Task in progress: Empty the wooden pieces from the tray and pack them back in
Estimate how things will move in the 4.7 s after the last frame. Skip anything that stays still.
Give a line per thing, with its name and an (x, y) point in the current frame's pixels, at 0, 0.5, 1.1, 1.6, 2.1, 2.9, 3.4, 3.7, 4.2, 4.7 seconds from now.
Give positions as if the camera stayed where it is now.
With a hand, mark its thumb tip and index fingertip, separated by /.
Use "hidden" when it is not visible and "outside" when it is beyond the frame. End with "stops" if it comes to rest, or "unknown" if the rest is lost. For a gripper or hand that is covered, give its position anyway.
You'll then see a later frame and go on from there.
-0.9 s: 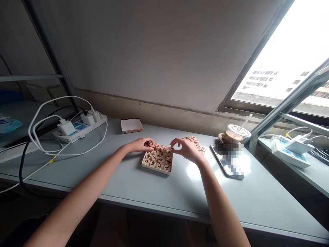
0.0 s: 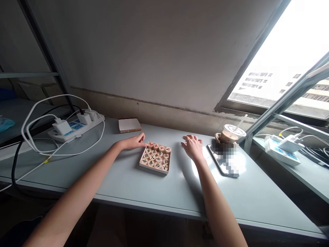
shallow box tray of chess pieces: (156, 159) (156, 159) (157, 153) (160, 153) stops
round wooden chess piece: hidden (177, 140) (152, 145) stops
round wooden chess piece: hidden hidden hidden hidden hidden (175, 140) (158, 146) stops
round wooden chess piece: hidden hidden hidden hidden hidden hidden hidden hidden (189, 144) (163, 147)
left hand: (148, 145)/(143, 143) (148, 148)/(138, 149) (150, 143)/(145, 149) (154, 147)/(143, 150) stops
right hand: (183, 142)/(182, 138) (175, 139)/(176, 140) (154, 146)/(153, 142) (166, 143)/(166, 142) (186, 145)/(189, 138) (174, 141)/(174, 141) (158, 147)/(160, 145) (160, 146)/(162, 146) (190, 147)/(189, 147) (164, 149)/(162, 146)

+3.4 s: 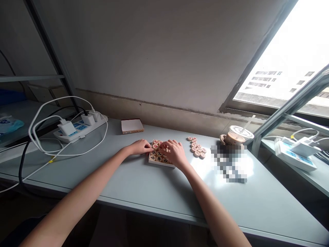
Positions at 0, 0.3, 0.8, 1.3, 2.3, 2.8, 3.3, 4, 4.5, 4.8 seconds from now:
round wooden chess piece: hidden hidden (193, 145) (165, 148) stops
round wooden chess piece: hidden hidden hidden hidden (192, 146) (175, 147) (173, 149) stops
round wooden chess piece: hidden hidden hidden hidden hidden hidden hidden (189, 144) (157, 150) (155, 149)
right hand: (161, 148)/(162, 146) (162, 147)/(165, 148) (194, 149)/(192, 149) (167, 150)/(164, 148) (192, 146)/(192, 147) (174, 149)/(176, 147) (173, 149)/(175, 149) (190, 146)/(188, 146) (159, 151)/(158, 150) (157, 153)/(155, 150)

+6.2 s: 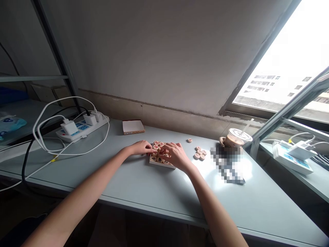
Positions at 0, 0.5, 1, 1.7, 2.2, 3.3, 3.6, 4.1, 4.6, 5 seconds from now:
round wooden chess piece: hidden hidden (175, 147) (167, 153) stops
round wooden chess piece: (189, 141) (189, 141) (189, 141) (189, 141) (189, 141) (189, 141) (189, 141) (186, 143) (183, 146) (155, 156)
left hand: (157, 152)/(148, 155) (156, 155)/(146, 157) (156, 157)/(147, 159) (156, 157)/(147, 158) (156, 158)/(147, 158) (155, 157)/(147, 158) (156, 157)/(146, 158) (155, 158)/(147, 160) (154, 154)/(148, 159) (153, 154)/(149, 159)
right hand: (160, 156)/(163, 153) (194, 147)/(194, 147) (174, 149)/(173, 146) (168, 157)/(167, 151) (173, 153)/(172, 151) (176, 158)/(175, 154) (173, 159)/(175, 155) (185, 145)/(188, 140) (184, 145)/(183, 145) (156, 158)/(156, 154)

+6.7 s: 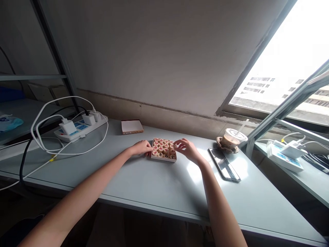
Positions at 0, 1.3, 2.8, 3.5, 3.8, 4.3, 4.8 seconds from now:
printed cardboard box lid: (132, 127) (132, 127) (132, 127) (132, 127) (132, 127) (133, 127) (151, 128)
round wooden chess piece: (176, 146) (160, 154) stops
round wooden chess piece: hidden (187, 150) (167, 155) stops
round wooden chess piece: hidden hidden (181, 149) (173, 155) stops
left hand: (153, 150)/(149, 157) (153, 151)/(150, 157) (153, 151)/(150, 157) (153, 150)/(150, 157) (149, 140)/(149, 143) (138, 132)/(136, 127) (145, 127)/(145, 128)
right hand: (175, 148)/(174, 146) (188, 150)/(187, 151) (180, 150)/(181, 151) (174, 157)/(171, 154) (173, 154)/(172, 153) (173, 152)/(171, 153) (174, 143)/(172, 138)

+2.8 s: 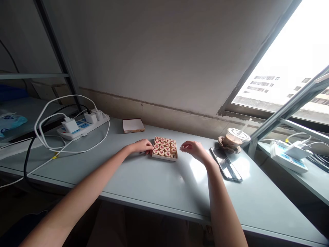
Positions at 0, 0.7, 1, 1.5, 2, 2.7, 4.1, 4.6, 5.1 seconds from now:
printed cardboard box lid: (134, 126) (134, 126) (134, 126) (134, 125) (152, 127) (167, 143) (165, 148) stops
round wooden chess piece: (182, 148) (174, 154) (174, 154) (174, 155) (174, 155) hidden hidden hidden hidden
left hand: (154, 150)/(151, 156) (154, 149)/(151, 156) (150, 139)/(150, 142) (139, 131)/(137, 126) (146, 126)/(146, 127) (157, 136)/(152, 141) (156, 141)/(151, 147) (151, 134)/(151, 137) (153, 138)/(154, 137)
right hand: (181, 149)/(182, 150) (175, 156)/(172, 154) (174, 153)/(173, 153) (174, 151)/(172, 153) (175, 142)/(173, 137) (175, 138)/(177, 135) (172, 143)/(174, 146) (176, 142)/(180, 138) (188, 139)/(182, 139)

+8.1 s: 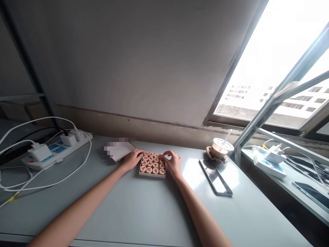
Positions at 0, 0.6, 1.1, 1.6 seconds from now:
round wooden chess piece: (162, 157) (170, 157) stops
right hand: (162, 155)/(164, 154) (178, 159)/(173, 159) unknown

